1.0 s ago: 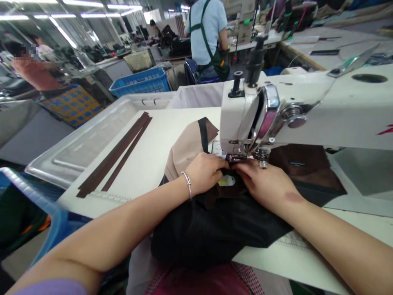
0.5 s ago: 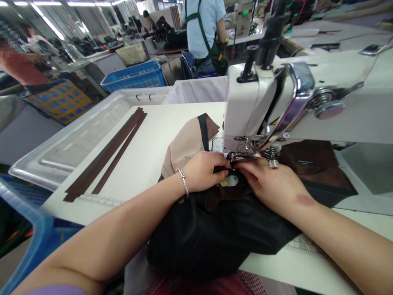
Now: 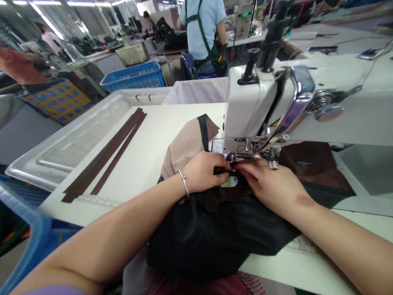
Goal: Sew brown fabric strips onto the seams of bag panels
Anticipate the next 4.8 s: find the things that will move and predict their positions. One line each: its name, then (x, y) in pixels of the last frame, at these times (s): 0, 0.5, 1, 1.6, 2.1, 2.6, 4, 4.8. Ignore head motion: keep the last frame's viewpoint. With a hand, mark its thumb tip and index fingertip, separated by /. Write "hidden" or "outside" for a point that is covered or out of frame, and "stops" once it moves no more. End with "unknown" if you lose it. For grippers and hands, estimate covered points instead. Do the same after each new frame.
left hand: (227, 175)/(232, 173) (229, 176)/(233, 174) (235, 169)/(228, 173) (230, 187)/(223, 181) (218, 166)/(226, 162) unknown
right hand: (247, 171)/(238, 166) (247, 172)/(238, 166) (235, 176)/(235, 164) (240, 179)/(236, 181) (244, 180)/(239, 185) (244, 186)/(233, 183) (242, 185)/(234, 183) (250, 191)/(238, 194)

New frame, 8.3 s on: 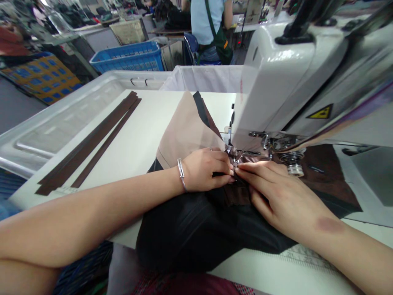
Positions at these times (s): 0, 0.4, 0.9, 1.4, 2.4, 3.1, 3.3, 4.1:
black, brown and beige fabric bag panel: (221, 201) (223, 200) (223, 199) (221, 196) (217, 183) (217, 180) (218, 189) (248, 213)
left hand: (235, 180)/(234, 178) (235, 178)/(234, 176) (235, 177)/(234, 175) (223, 175)/(231, 170) (230, 148)/(230, 146) unknown
right hand: (253, 189)/(237, 173) (253, 185)/(238, 173) (254, 183)/(238, 171) (245, 183)/(237, 170) (242, 171)/(234, 170) (241, 170)/(232, 169) (247, 171)/(237, 171) (260, 166)/(248, 165)

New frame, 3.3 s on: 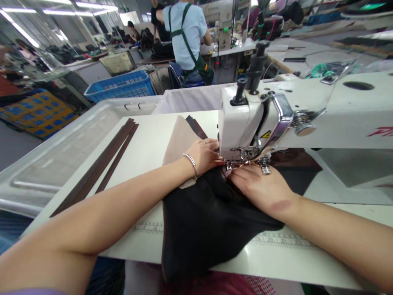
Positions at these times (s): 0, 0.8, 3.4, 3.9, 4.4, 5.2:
black, brown and beige fabric bag panel: (218, 195) (245, 212) (242, 204) (243, 208) (237, 206) (254, 208)
right hand: (239, 176)/(232, 177) (248, 170)/(239, 171) unknown

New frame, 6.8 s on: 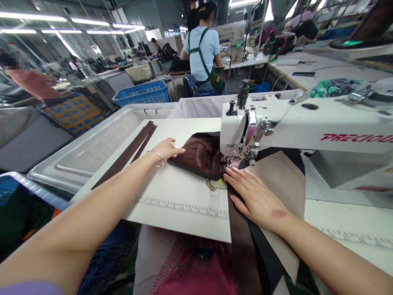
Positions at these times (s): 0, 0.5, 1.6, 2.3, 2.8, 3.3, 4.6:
black, brown and beige fabric bag panel: (243, 188) (236, 191) (242, 189) (243, 188) (245, 193) (246, 191) (238, 177)
left hand: (185, 150)/(178, 140) outside/(245, 281) (208, 243)/(228, 205) (205, 232)/(227, 208) (217, 197)/(228, 199) (231, 212)/(229, 204) (228, 218)/(233, 192)
right hand: (236, 196)/(225, 177) (236, 198)/(225, 190) (244, 200)/(233, 187) (265, 247)/(246, 213) (275, 267)/(237, 233) (270, 265)/(234, 234) (246, 214)/(236, 198)

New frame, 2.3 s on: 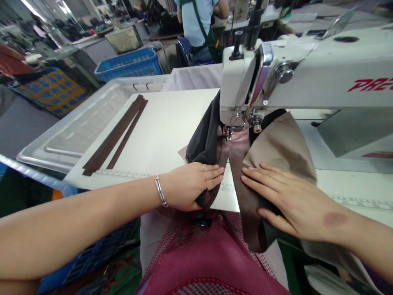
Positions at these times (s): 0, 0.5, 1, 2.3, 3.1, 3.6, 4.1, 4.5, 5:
black, brown and beige fabric bag panel: (243, 160) (246, 164) (247, 162) (238, 150) (236, 144) (236, 146) (236, 151) stops
left hand: (203, 203)/(226, 180) (215, 168)/(227, 171) (230, 183)/(228, 176) (227, 189)/(232, 165) (215, 177)/(231, 153) (220, 190)/(224, 183) (224, 202)/(234, 194) (225, 200)/(235, 193) (233, 198)/(233, 193)
right hand: (262, 213)/(245, 183) (271, 229)/(235, 202) (266, 229)/(233, 203) (245, 185)/(235, 171) (241, 174)/(230, 161) (240, 188)/(232, 172) (248, 210)/(238, 206) (247, 208)/(240, 206) (246, 204)/(238, 193)

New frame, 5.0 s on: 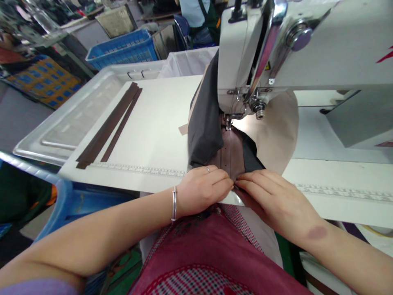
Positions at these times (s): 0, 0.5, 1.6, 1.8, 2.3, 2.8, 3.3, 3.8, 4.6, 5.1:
black, brown and beige fabric bag panel: (236, 139) (236, 138) (234, 134) (234, 135) (229, 128) (219, 117) (212, 103) (211, 98) (210, 86) (191, 99)
left hand: (231, 190)/(232, 185) (227, 195)/(234, 188) (231, 175)/(236, 157) (230, 176)/(234, 159) (228, 179)/(231, 164) (219, 160)/(225, 159) (221, 141)/(226, 140) (219, 135)/(225, 135) (208, 124)/(204, 128) (193, 120)/(202, 108)
right hand: (245, 196)/(236, 185) (245, 201)/(235, 194) (242, 207)/(227, 199) (244, 207)/(229, 199) (239, 189)/(226, 179) (239, 167)/(229, 159) (237, 152)/(230, 140) (236, 149)/(231, 137) (235, 147)/(231, 136) (230, 152)/(218, 144)

